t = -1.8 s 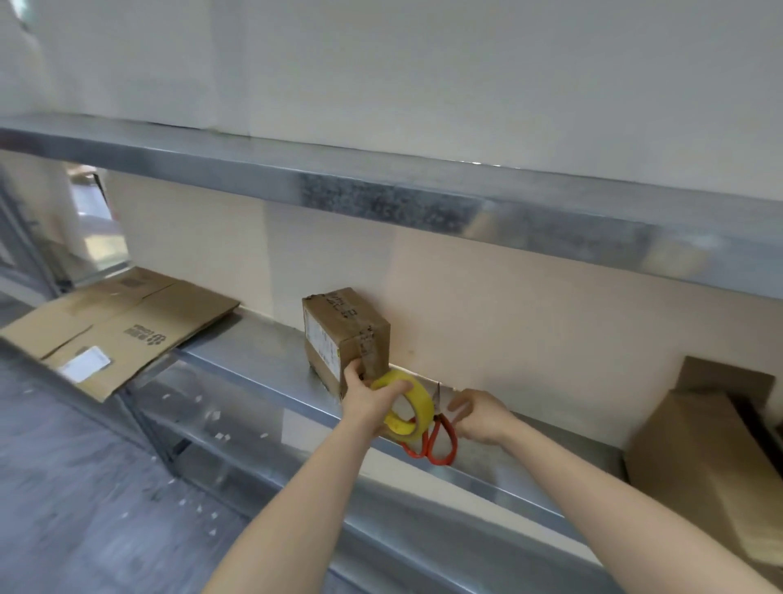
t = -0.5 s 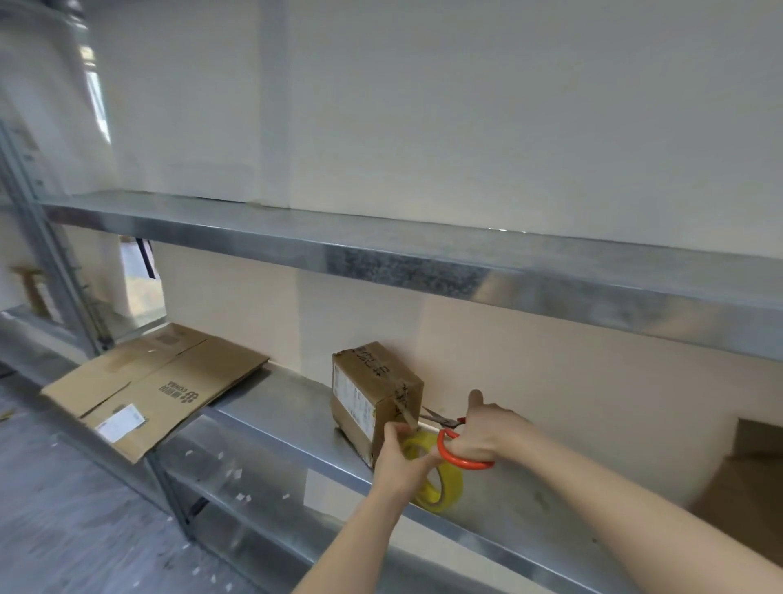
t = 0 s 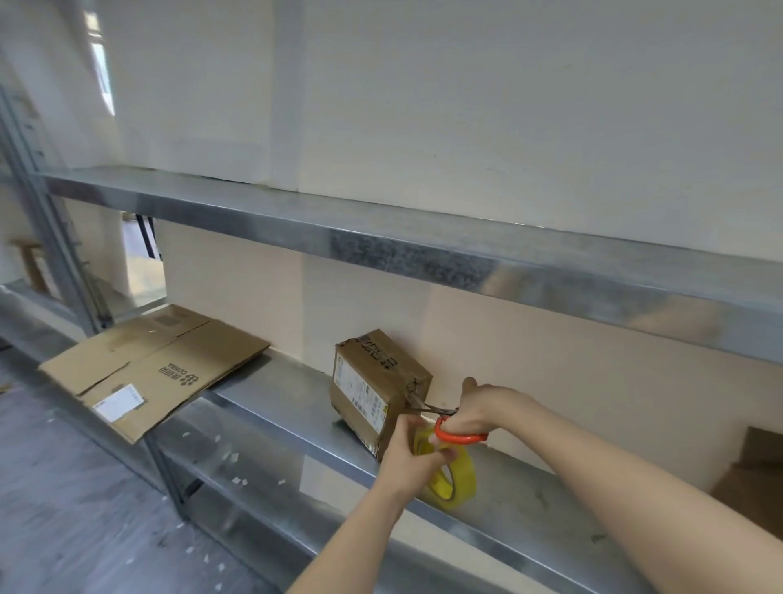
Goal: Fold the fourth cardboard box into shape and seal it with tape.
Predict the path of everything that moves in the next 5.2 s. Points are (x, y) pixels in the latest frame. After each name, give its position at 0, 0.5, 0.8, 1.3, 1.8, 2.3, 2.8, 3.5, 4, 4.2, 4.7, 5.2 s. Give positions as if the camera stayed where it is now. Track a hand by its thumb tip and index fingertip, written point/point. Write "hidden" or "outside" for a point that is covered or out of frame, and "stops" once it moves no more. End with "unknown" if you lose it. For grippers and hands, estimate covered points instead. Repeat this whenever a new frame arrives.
small cardboard box with white label: (379, 391) (367, 398) (357, 397) (357, 397) (360, 401) (353, 394) (346, 393) stops
yellow tape roll: (444, 469) (453, 473) (424, 464) (404, 422) (320, 355) (322, 314) (342, 320) (413, 311) (426, 331) (439, 341) (440, 351) (408, 383)
red-handled scissors: (450, 423) (456, 410) (476, 417) (483, 481) stops
left hand: (458, 454)/(432, 426) (471, 463)/(443, 432) (441, 453)/(415, 423) (407, 411)/(384, 392) (315, 334)/(295, 324) (315, 293)/(303, 286) (336, 303)/(326, 292) (392, 291)/(394, 287) (410, 311)/(396, 310) (419, 318)/(401, 306) (415, 327)/(415, 323) (403, 315)/(402, 303)
right hand: (430, 431)/(473, 382) (464, 407)/(467, 384) (454, 436)/(484, 407) (475, 432)/(471, 425) (404, 359)/(390, 358) (386, 360)/(384, 369) (377, 362)/(383, 364) (415, 325)/(424, 325) (431, 347)/(440, 343) (445, 357)/(455, 352) (454, 367)/(464, 362) (394, 345)/(421, 383)

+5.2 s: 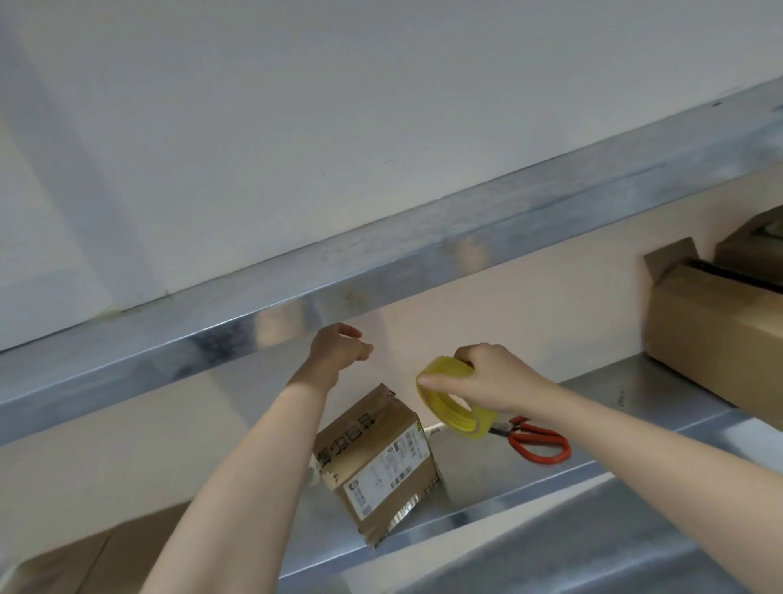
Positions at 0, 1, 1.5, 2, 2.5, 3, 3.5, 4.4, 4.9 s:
small cardboard box with white label: (376, 464) (376, 464) (376, 464) (385, 463) (382, 462) (378, 466) (374, 466) (379, 435) (379, 435)
yellow tape roll: (456, 398) (471, 472) (478, 476) (476, 477) (472, 475) (471, 489) (457, 493) (467, 485) (456, 483)
left hand: (375, 347)/(363, 336) (372, 366)/(360, 362) (380, 379)/(369, 374) (377, 394)/(382, 385) (360, 360)/(360, 362) (385, 358)/(385, 378) (380, 356)/(379, 382) (425, 452)/(418, 472) (439, 442)/(413, 434)
right hand: (418, 374)/(463, 389) (426, 419)/(446, 419) (432, 423)/(454, 430) (419, 425)/(439, 441) (420, 426)/(440, 439) (421, 436)/(441, 455) (414, 433)/(428, 460) (442, 457)/(457, 479) (461, 439)/(466, 453)

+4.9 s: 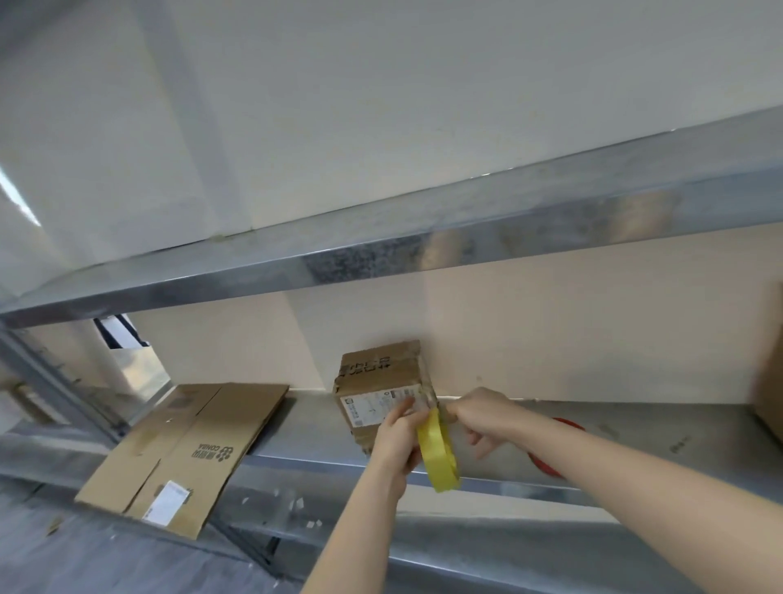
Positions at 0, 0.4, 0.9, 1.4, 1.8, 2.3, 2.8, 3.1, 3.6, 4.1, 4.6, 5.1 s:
yellow tape roll: (437, 449) (440, 443) (434, 445) (418, 448) (421, 453) (418, 450) (399, 460) (384, 443) (374, 446) (363, 397) (351, 355) (363, 332)
red-handled scissors: (553, 446) (540, 443) (531, 434) (466, 418) (439, 409) (434, 411) (493, 445) (494, 456) stops
left hand: (431, 410)/(417, 395) (433, 401)/(417, 386) (426, 400)/(413, 383) (416, 399)/(407, 384) (417, 408)/(411, 386) (420, 400)/(420, 391) (400, 411)/(398, 411) (385, 398)/(381, 386) (365, 406)/(371, 392) (343, 357)/(351, 345) (325, 321)/(330, 312) (344, 299)/(350, 297)
right hand: (451, 415)/(454, 428) (537, 430)/(539, 434) (525, 427)/(539, 433) (441, 418)/(482, 407) (418, 408)/(461, 416) (412, 411)/(448, 416) (487, 449)/(505, 443) (489, 412)/(484, 405) (417, 366)/(415, 346) (410, 385)/(413, 371) (401, 388)/(428, 316) (395, 383)/(421, 328)

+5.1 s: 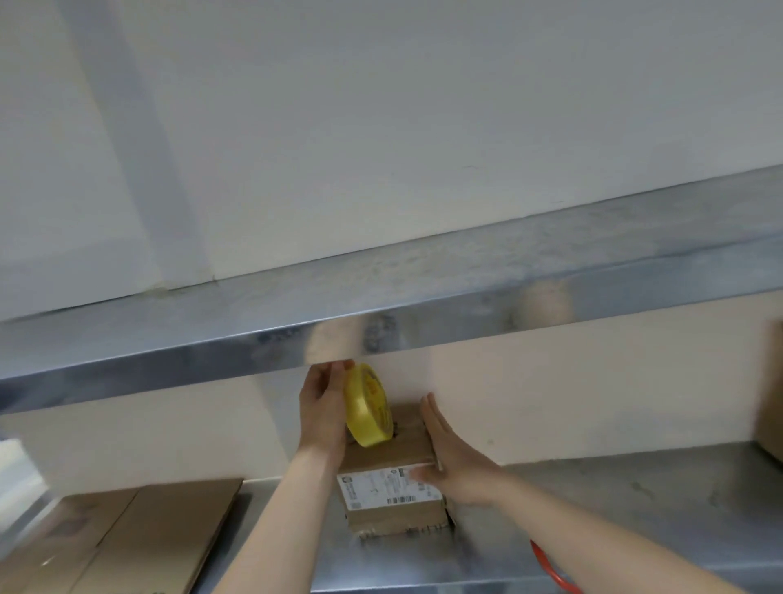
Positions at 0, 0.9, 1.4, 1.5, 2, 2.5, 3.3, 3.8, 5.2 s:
small cardboard box with white label: (391, 472) (396, 470) (398, 472) (399, 471) (399, 471) (402, 470) (416, 470) (456, 483) (472, 478)
yellow tape roll: (367, 404) (366, 402) (370, 404) (369, 405) (367, 404) (367, 403) (353, 401) (366, 406) outside
left hand: (340, 364)/(349, 361) (339, 357)/(351, 354) (346, 356)/(358, 354) (341, 356)/(354, 356) (341, 353)/(355, 353) (342, 353)/(352, 354) (326, 370)/(325, 358) (325, 392)/(324, 376) (332, 439)/(323, 425)
right hand: (408, 467)/(429, 392) (418, 422)/(430, 396) (429, 405)/(433, 399) (428, 406)/(422, 413) (417, 480)/(426, 420) (417, 460)/(445, 447) (415, 467)/(417, 421) (441, 412)/(424, 386) (474, 550)/(538, 572)

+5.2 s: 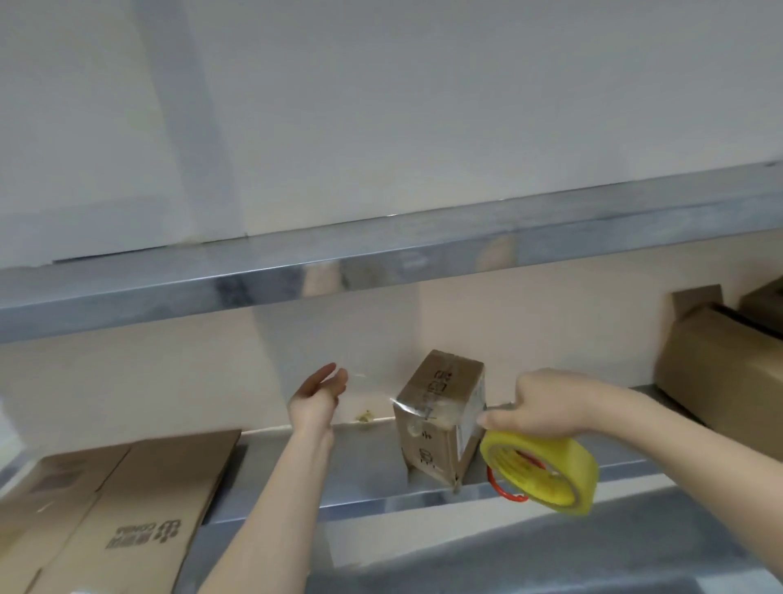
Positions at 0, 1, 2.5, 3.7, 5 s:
small cardboard box with white label: (440, 416) (440, 416) (440, 416) (440, 416) (465, 411)
yellow tape roll: (538, 468) (536, 461) (545, 457) (550, 460) (563, 466)
left hand: (343, 375)/(335, 365) (387, 406)/(386, 399) (422, 402)/(426, 413) (416, 402)/(425, 398) (454, 408)/(444, 405)
right hand: (475, 415)/(521, 412) (480, 425)/(527, 436) (498, 427)/(548, 442) (500, 425)/(553, 441) (509, 428)/(561, 443)

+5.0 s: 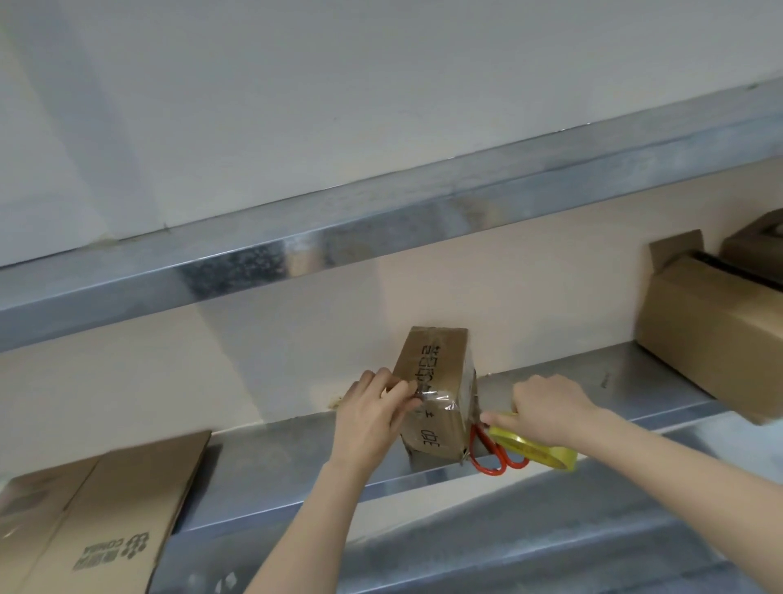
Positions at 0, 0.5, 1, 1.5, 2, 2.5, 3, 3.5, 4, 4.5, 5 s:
yellow tape roll: (532, 445) (533, 445) (546, 438) (539, 434) (518, 442) (533, 446) (525, 453) (470, 467) (451, 476) (450, 472) (454, 470)
red-handled scissors: (492, 447) (492, 447) (492, 447) (492, 447) (492, 447) (492, 447) (495, 446) (498, 444) (491, 440) (522, 405) (464, 429)
left hand: (417, 393)/(407, 390) (428, 398)/(404, 386) (435, 404)/(434, 373) (436, 382)/(426, 385) (440, 379)/(424, 384) (468, 447)/(472, 463) (502, 409)/(459, 412) (460, 426)/(426, 417) (436, 435)/(420, 416) (429, 432)/(418, 419) (437, 433)/(425, 426)
right hand: (476, 408)/(530, 420) (479, 405)/(534, 419) (489, 401)/(543, 411) (484, 398)/(541, 409) (469, 400)/(518, 415) (491, 404)/(531, 419) (494, 400)/(519, 427) (496, 431)/(490, 435) (491, 429)/(497, 411) (514, 430)/(535, 385) (450, 467)/(426, 424)

